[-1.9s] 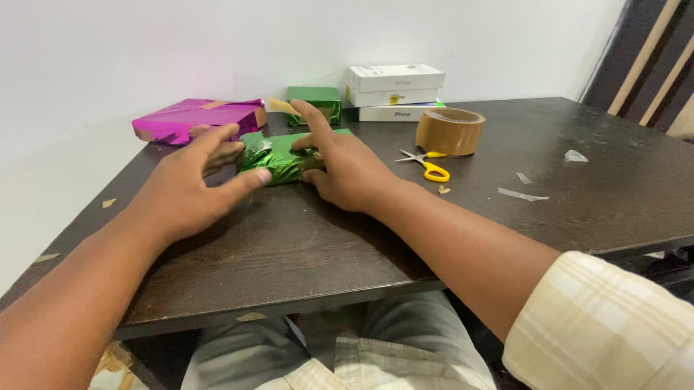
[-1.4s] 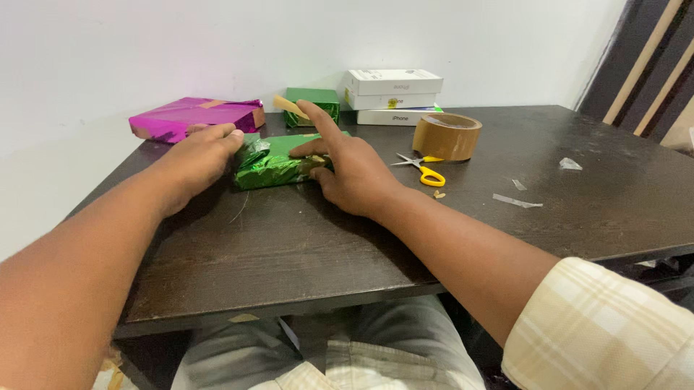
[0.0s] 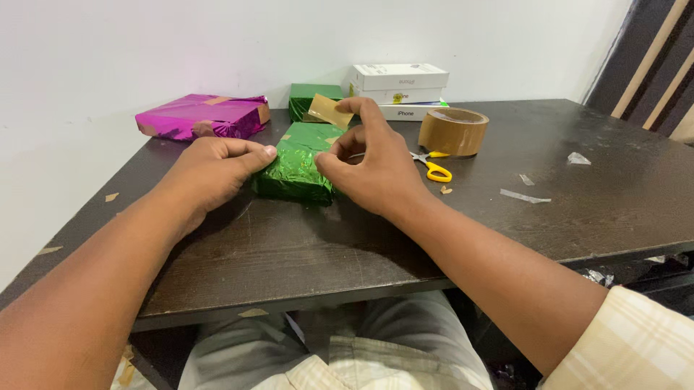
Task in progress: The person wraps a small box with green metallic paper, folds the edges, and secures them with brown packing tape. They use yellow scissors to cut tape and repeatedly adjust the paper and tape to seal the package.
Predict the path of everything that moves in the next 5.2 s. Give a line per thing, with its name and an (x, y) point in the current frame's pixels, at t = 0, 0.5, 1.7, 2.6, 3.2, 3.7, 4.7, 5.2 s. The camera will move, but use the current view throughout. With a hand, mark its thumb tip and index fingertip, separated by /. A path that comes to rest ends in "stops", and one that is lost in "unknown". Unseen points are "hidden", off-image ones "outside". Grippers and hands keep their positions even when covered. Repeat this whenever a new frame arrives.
green foil-wrapped flat box: (300, 163) (301, 164) (303, 162) (302, 159) (302, 158) (328, 183) (325, 183) (330, 187)
piece of brown packing tape: (330, 110) (320, 106) (325, 122) (333, 99) (333, 103) (315, 98) (307, 104) (321, 103)
left hand: (271, 154)/(274, 165) (279, 156)/(279, 157) (294, 154)/(285, 154) (292, 153)/(279, 151) (287, 151)/(275, 138) (302, 158)/(307, 139) (276, 131)/(272, 124) (313, 174)/(308, 155)
right hand: (323, 159)/(341, 111) (322, 157)/(328, 103) (311, 180)/(338, 117) (318, 158)/(346, 93) (324, 160)/(343, 98) (324, 151)/(327, 90) (347, 155)/(319, 96) (344, 149)/(333, 95)

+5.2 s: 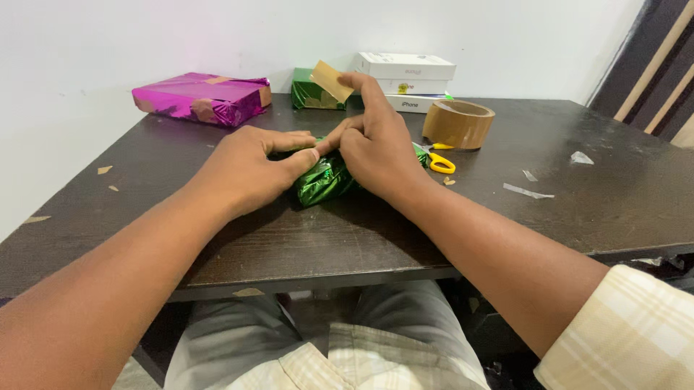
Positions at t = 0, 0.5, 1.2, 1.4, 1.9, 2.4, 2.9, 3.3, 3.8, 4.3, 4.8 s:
green foil-wrapped flat box: (334, 171) (343, 167) (354, 163) stops
piece of brown packing tape: (332, 81) (330, 92) (330, 143) (325, 151) (338, 151) (330, 157) (330, 159) (323, 161) (321, 154) stops
left hand: (318, 156)/(313, 137) (336, 171)/(310, 140) (343, 175)/(324, 149) (345, 176)/(321, 143) (343, 177)/(319, 143) (343, 180)/(295, 117) (342, 181)/(285, 112) stops
right hand: (350, 132)/(343, 75) (346, 125)/(333, 89) (313, 149)/(323, 152) (313, 154)/(327, 152) (308, 163)/(336, 160) (315, 168)/(350, 161) (322, 176)/(363, 155) (322, 177)/(376, 139) (352, 172)/(352, 137) (352, 172)/(358, 129) (330, 170)/(389, 146)

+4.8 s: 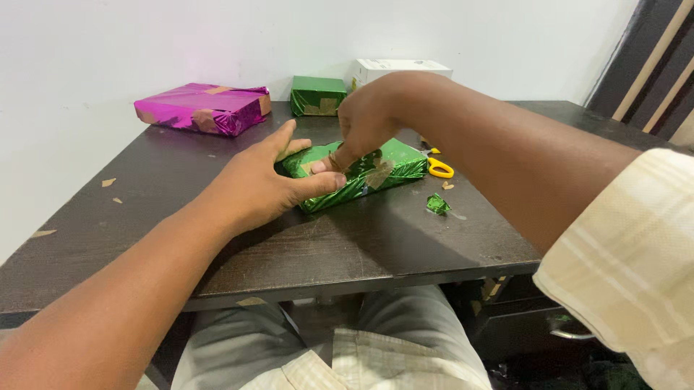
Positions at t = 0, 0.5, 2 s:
green foil-wrapped flat box: (354, 172) (352, 172) (296, 153)
left hand: (339, 188)/(281, 121) (339, 189)/(278, 122) (246, 125)/(257, 134)
right hand: (330, 177)/(388, 152) (327, 157)/(376, 148) (369, 160)/(347, 130)

